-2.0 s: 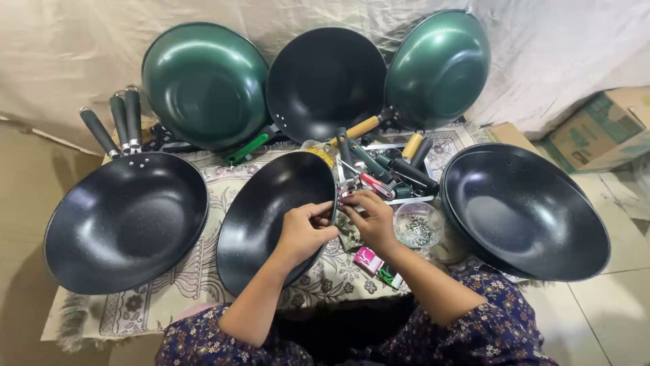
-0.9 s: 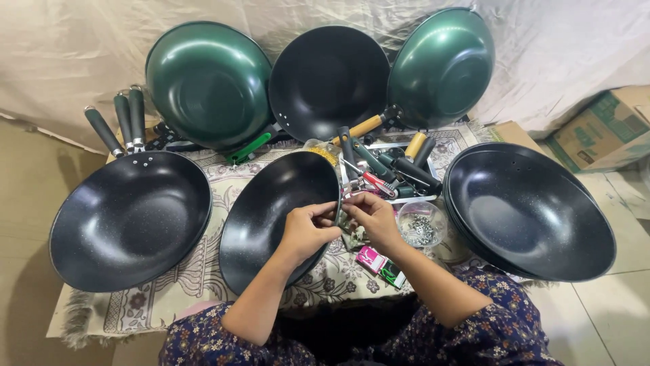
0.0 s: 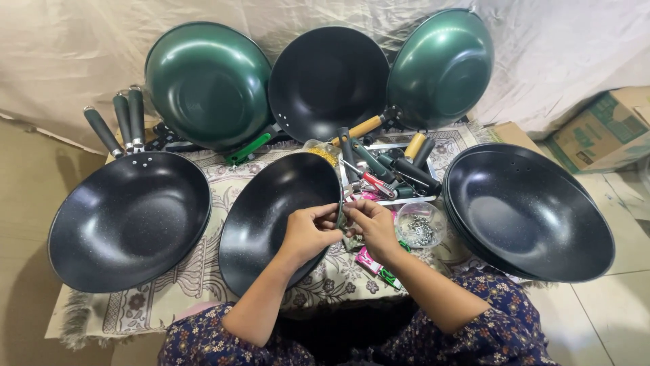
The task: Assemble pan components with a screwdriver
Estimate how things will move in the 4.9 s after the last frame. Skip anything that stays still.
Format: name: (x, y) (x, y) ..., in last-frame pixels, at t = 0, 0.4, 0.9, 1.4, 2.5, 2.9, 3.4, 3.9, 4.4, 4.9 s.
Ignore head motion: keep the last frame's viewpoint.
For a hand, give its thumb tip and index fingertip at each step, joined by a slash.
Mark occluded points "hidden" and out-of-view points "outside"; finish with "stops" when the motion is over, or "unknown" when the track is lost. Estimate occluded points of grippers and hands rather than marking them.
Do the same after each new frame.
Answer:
green and black wok without handle: (278, 223) (278, 223) (278, 224) (280, 225) (279, 233) (275, 233) (268, 232) stops
silver metal handle bracket: (349, 193) (348, 191) (349, 193) (350, 198) (355, 207) (352, 212) stops
left hand: (343, 237)/(336, 207) (340, 236)/(334, 206) (340, 237)/(335, 207) (345, 239)/(339, 209) (352, 248)/(346, 220) (350, 249)/(343, 224) (390, 227)/(387, 222) (394, 217)/(390, 221) stops
right hand: (344, 209)/(344, 207) (341, 208)/(344, 200) (346, 206)/(346, 204) (346, 210)/(345, 209) (354, 224)/(353, 222) (351, 237)/(348, 227) (389, 220)/(384, 218) (400, 214)/(396, 219) (406, 210)/(400, 216) (407, 212)/(401, 218)

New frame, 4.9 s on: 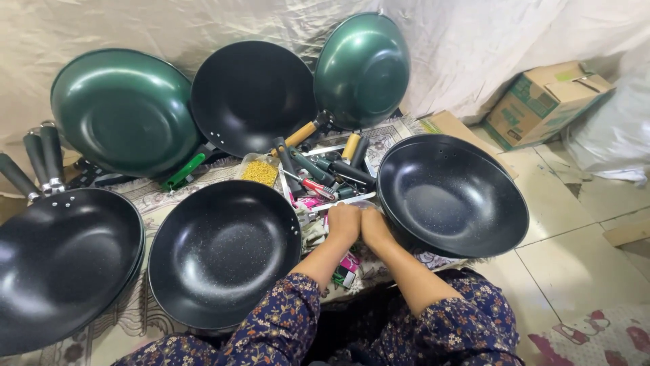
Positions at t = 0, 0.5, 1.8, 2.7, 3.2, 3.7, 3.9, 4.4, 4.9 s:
left hand: (354, 212)/(354, 216) (341, 208)/(343, 205) (289, 220)/(286, 215) (288, 221)/(286, 216) (288, 224)/(289, 218) (291, 216)/(292, 206) (340, 220)/(339, 217) (354, 222)/(351, 223) (337, 205)/(341, 198)
right hand: (360, 210)/(356, 215) (345, 214)/(349, 216) (299, 239)/(296, 225) (297, 240)/(296, 225) (297, 236)/(298, 231) (327, 219)/(327, 218) (352, 214)/(352, 215) (357, 213)/(358, 218) (343, 203)/(344, 204)

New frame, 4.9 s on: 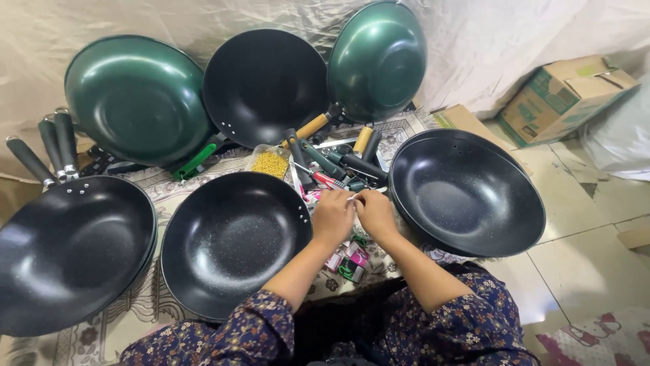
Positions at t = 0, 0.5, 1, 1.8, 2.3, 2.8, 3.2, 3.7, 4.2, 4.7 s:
green and black wok without handle: (237, 245) (237, 245) (240, 252) (230, 252) (218, 248) (212, 256) stops
silver metal handle bracket: (315, 208) (315, 209) (316, 210) (309, 211) (262, 200) (263, 205) stops
left hand: (350, 203)/(354, 196) (323, 200)/(322, 200) (307, 213)/(296, 206) (301, 227)/(290, 214) (249, 225)/(248, 206) (248, 234)/(245, 213) (247, 234)/(244, 212) (246, 234)/(245, 212) (247, 236)/(245, 212) (248, 241)/(246, 216)
right hand: (356, 200)/(357, 202) (322, 204)/(324, 199) (318, 208)/(320, 200) (330, 182)/(333, 175) (259, 201)/(259, 193) (256, 208)/(251, 204) (257, 208)/(252, 207) (254, 209)/(255, 208) stops

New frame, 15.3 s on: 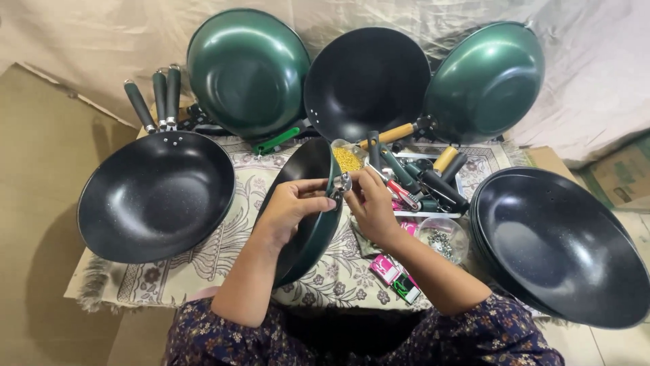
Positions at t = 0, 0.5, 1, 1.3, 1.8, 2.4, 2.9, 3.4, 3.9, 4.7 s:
silver metal handle bracket: (341, 186) (344, 186) (343, 184) (345, 187) (347, 190) (346, 190) (347, 189) (348, 189) (360, 189) (382, 193)
left hand: (335, 206)/(332, 181) (339, 207)/(336, 182) (336, 206)/(333, 181) (339, 208)/(336, 183) (340, 214)/(339, 187) (340, 215)/(340, 188) (342, 212)/(340, 188) (344, 212)/(342, 187) (356, 215)/(353, 189) (368, 201)/(366, 188)
right hand: (344, 186)/(345, 182) (347, 188)/(346, 185) (340, 199)/(340, 193) (347, 188)/(348, 185) (350, 190)/(347, 187) (350, 191)/(350, 187) (351, 188)/(346, 188) (351, 189)/(353, 190) (357, 192)/(364, 195) (362, 227)/(361, 201)

